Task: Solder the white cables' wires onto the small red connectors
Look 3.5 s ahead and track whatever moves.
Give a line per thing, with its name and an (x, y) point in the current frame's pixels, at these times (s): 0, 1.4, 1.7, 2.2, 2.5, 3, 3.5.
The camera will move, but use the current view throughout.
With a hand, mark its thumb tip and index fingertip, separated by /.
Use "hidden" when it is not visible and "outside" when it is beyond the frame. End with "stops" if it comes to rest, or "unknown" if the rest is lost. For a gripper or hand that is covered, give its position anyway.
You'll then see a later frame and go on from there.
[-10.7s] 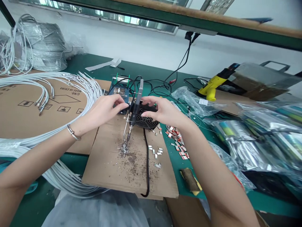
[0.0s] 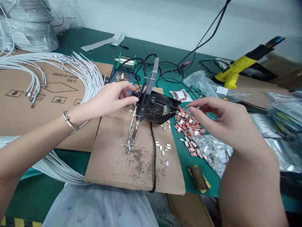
left hand: (136, 99)/(135, 93) (130, 96)/(132, 85) stops
right hand: (191, 111)/(188, 110) (137, 101)/(140, 99) (137, 104)/(142, 99) unknown

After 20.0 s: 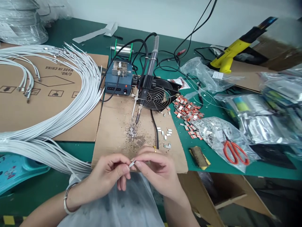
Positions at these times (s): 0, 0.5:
right hand: (137, 162)/(132, 164) (133, 169)/(131, 170)

